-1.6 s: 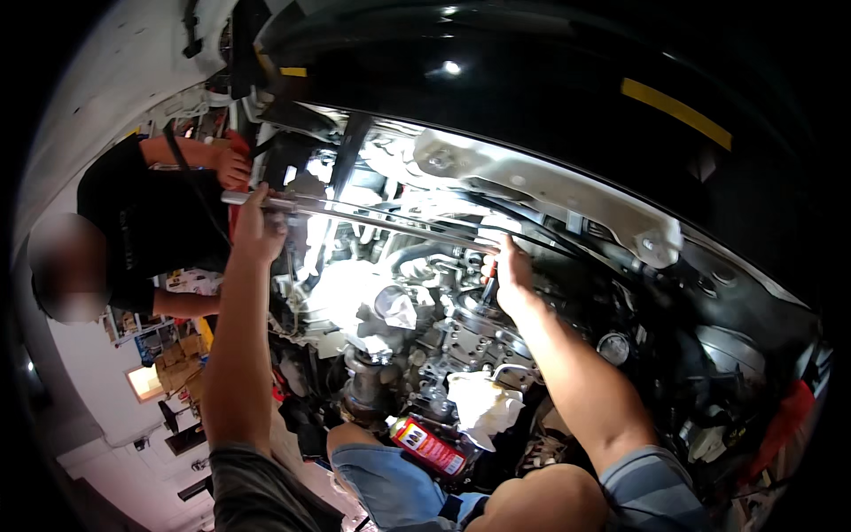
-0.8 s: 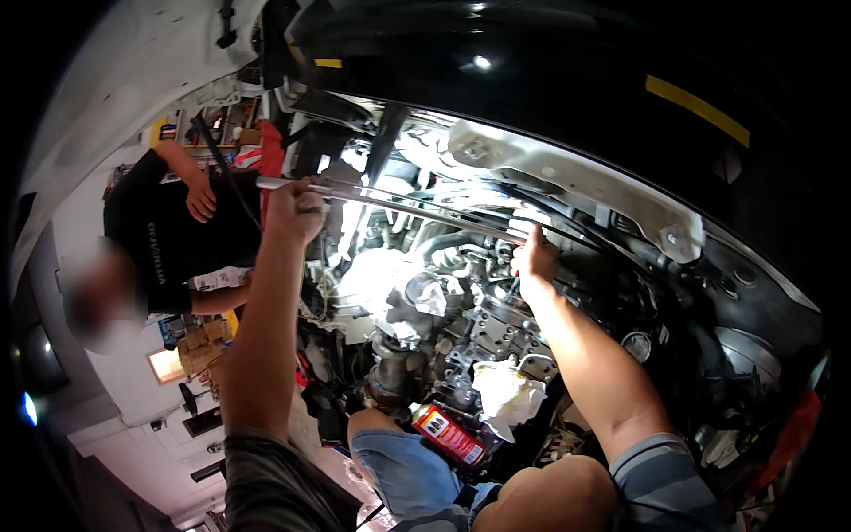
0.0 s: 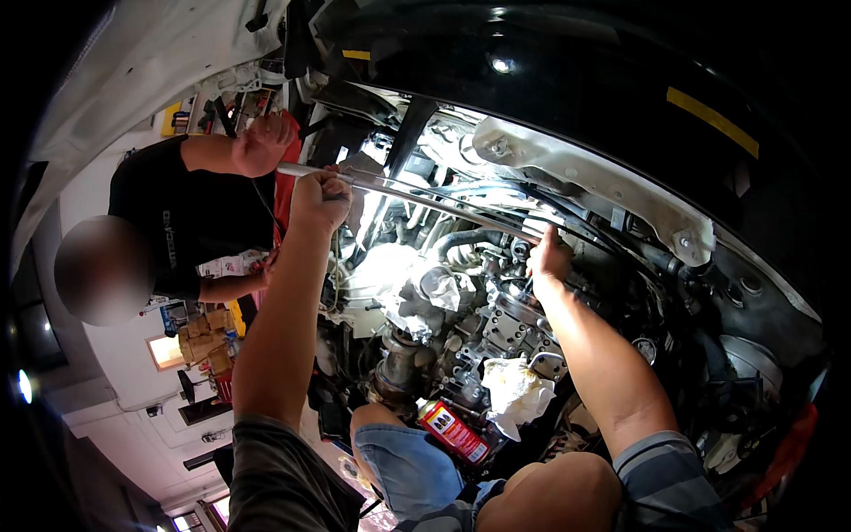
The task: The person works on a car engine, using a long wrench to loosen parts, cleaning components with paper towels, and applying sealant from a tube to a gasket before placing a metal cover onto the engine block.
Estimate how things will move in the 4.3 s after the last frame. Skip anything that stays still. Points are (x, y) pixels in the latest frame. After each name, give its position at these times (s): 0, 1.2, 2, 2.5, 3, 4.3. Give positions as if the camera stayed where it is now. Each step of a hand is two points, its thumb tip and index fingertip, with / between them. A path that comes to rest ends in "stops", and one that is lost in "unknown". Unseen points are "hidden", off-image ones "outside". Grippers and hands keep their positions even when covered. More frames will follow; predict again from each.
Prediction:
left hand: (333, 174)/(329, 167) (316, 158)/(320, 165) (310, 157)/(314, 163) (301, 164)/(303, 168) stops

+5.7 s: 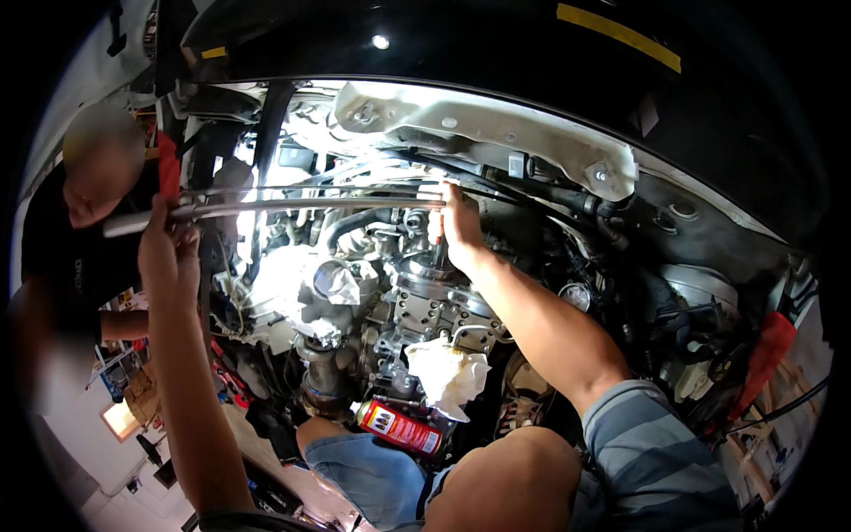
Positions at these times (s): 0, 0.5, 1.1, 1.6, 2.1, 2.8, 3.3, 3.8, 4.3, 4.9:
long steel torque wrench: (299, 203) (346, 250) (318, 222) (339, 181) (364, 198) (359, 205) (340, 204) (331, 203) stops
left hand: (155, 199)/(167, 199) (155, 281)/(169, 242) (171, 201)/(205, 202) (382, 210)/(318, 156) (329, 171)/(289, 213) (311, 165)/(279, 212) (285, 167)/(265, 208) (276, 166)/(260, 204) (274, 164)/(259, 199) (277, 169)/(260, 210)
right hand: (443, 181)/(434, 205) (504, 207)/(496, 222) (495, 207)/(497, 230) (498, 197)/(494, 221) (490, 204)/(482, 204) (496, 200)/(482, 202) (494, 208)/(485, 209) (494, 204)/(487, 211) (495, 202)/(490, 220) (492, 203)/(485, 213)

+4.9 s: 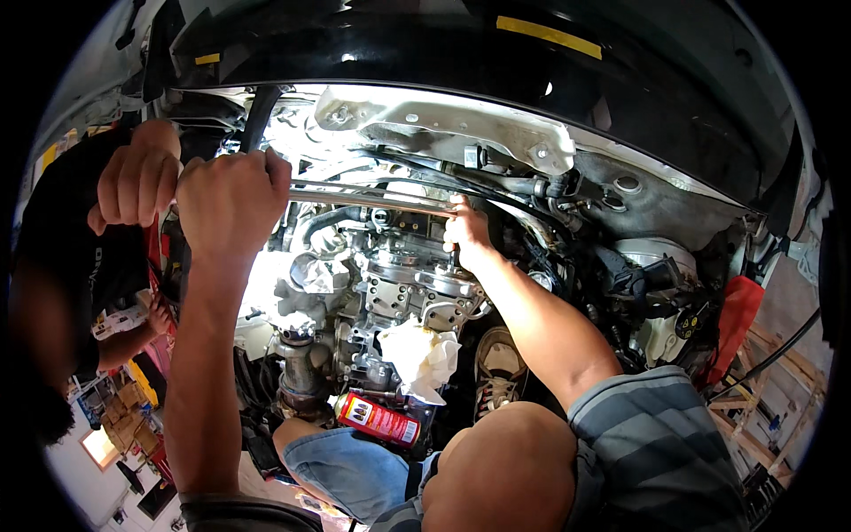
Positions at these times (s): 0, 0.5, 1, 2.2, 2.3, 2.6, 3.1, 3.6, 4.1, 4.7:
long steel torque wrench: (306, 196) (312, 169) (240, 392) (216, 421) (217, 423) (218, 406) (228, 404) (215, 454) hidden hidden
large white paper towel: (419, 358) (419, 358) (419, 358) (419, 358) (419, 358) (419, 358) (419, 358) (419, 358) (405, 347) (401, 322)
left hand: (270, 149)/(251, 187) (307, 129)/(252, 169) (234, 425)/(217, 424) (247, 445)/(255, 446) (247, 444)/(255, 445) (244, 429)/(251, 429) (246, 424)/(248, 422) (219, 442)/(212, 430) (378, 379)/(365, 357) (396, 326)/(379, 311)
right hand: (453, 197)/(448, 207) (458, 182)/(451, 202) (329, 277)/(330, 259) (251, 444)/(245, 431) (253, 447)/(247, 434) (252, 458)/(245, 446) (298, 454)/(295, 438) (386, 410)/(391, 359) (427, 355)/(403, 337) (413, 317)/(395, 295)

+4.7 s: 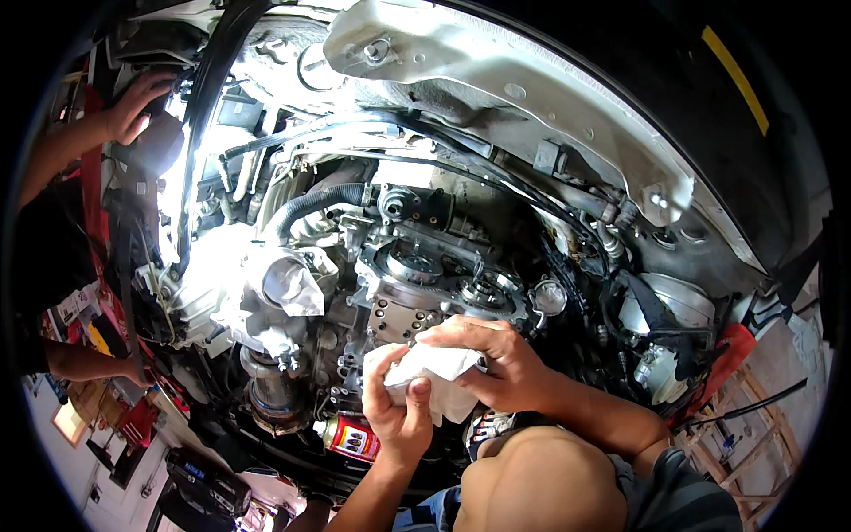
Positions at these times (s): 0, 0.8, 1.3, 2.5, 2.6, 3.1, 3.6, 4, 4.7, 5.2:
large white paper towel: (428, 376) (380, 359) (365, 351) (364, 351) (365, 351) (364, 350) (363, 352) (361, 354) (367, 349) (368, 342)
small torn piece of paper towel: hidden (424, 225) (368, 261) (396, 249) (398, 248) (403, 245) (408, 242) (413, 240) (468, 256) (506, 278)
left hand: (420, 380)/(389, 345) (370, 348)/(363, 326) (384, 318)/(365, 311) (385, 319)/(369, 313) (386, 319)/(369, 311) (384, 319)/(369, 312) (387, 318)/(369, 311) (388, 317)/(370, 310) (384, 316)/(366, 309) (381, 315)/(363, 310)
right hand: (445, 374)/(422, 344) (452, 226)/(443, 219) (376, 264)/(373, 263) (402, 248)/(413, 263) (403, 245)/(408, 258) (411, 242)/(405, 244) (431, 257)/(404, 242) (433, 246)/(427, 247) (475, 263)/(472, 263) (523, 285)/(515, 282)

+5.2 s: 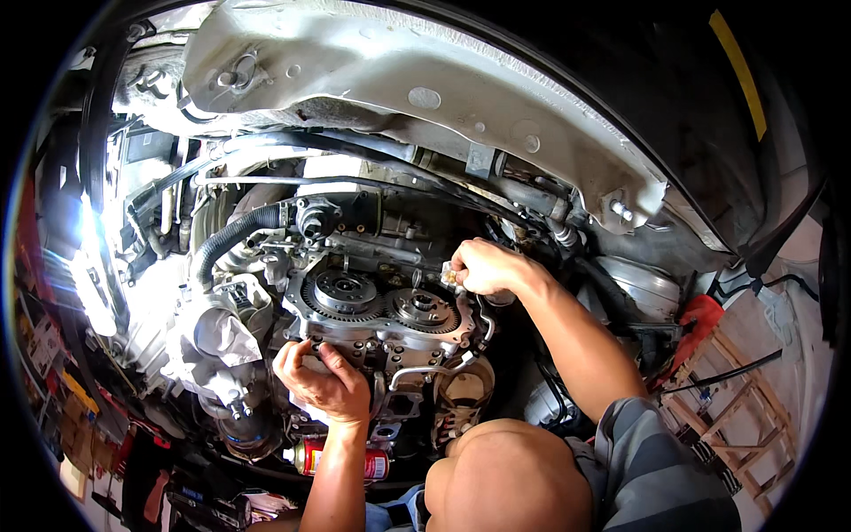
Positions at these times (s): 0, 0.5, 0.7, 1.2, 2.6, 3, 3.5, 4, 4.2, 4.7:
large white paper towel: (311, 379) (311, 378) (310, 379) (313, 409) (173, 459) stops
small torn piece of paper towel: (451, 274) (456, 298) (452, 322) (489, 277) hidden hidden hidden hidden hidden hidden
left hand: (321, 345)/(302, 343) (320, 344)/(301, 342) (318, 346)/(299, 343) (320, 336)/(303, 334) (346, 502)/(348, 501) (376, 486)/(380, 484) (384, 482)/(387, 482) (385, 484)/(397, 483) (391, 495)/(405, 496) (358, 482)/(361, 479)
right hand: (469, 280)/(461, 278) (471, 306)/(464, 306) (470, 324)/(462, 325) (523, 270)/(493, 254) (187, 461)/(188, 457) (188, 503)/(184, 497) (197, 499)/(193, 495) (144, 468)/(138, 462) (138, 469)/(132, 462) (185, 514)/(174, 505)

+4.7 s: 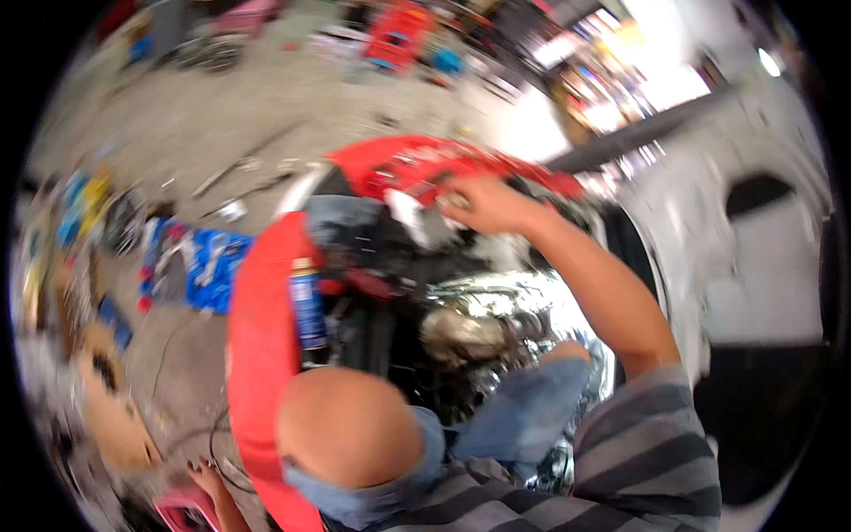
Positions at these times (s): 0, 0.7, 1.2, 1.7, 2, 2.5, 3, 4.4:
red spray can: (529, 403) (529, 403) (519, 366) (378, 330) (360, 341) (360, 341) (360, 341) hidden
left hand: (195, 459)/(186, 459) (198, 354)/(185, 342) (253, 362)/(241, 352) (295, 319)/(279, 309) (285, 291)/(268, 284) (339, 251)/(300, 225) (336, 260)/(299, 233) (179, 235)/(175, 216)
right hand: (448, 212)/(447, 195) (562, 373)/(564, 365) (499, 378)/(517, 358) (370, 339)/(399, 315) (399, 261)/(405, 254) (394, 263)/(392, 251) (395, 283)/(398, 275) (259, 275)/(267, 265)

